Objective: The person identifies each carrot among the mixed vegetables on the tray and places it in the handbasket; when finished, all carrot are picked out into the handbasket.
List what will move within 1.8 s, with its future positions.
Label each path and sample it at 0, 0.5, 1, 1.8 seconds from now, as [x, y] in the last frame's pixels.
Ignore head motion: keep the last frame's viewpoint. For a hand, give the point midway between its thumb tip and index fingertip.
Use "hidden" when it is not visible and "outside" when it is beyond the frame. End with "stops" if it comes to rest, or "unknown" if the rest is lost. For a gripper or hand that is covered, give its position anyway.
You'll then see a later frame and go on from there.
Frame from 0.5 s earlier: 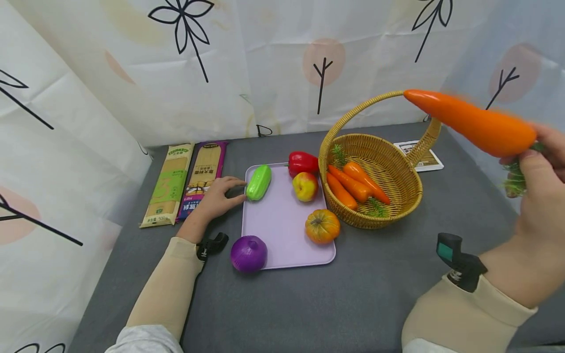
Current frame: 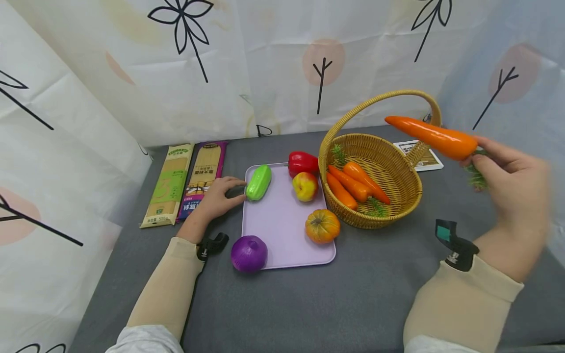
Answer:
orange carrot with green leaves: [437, 138] [399, 145] [378, 155] hidden
right hand: [479, 145] [428, 153] [397, 159] unknown

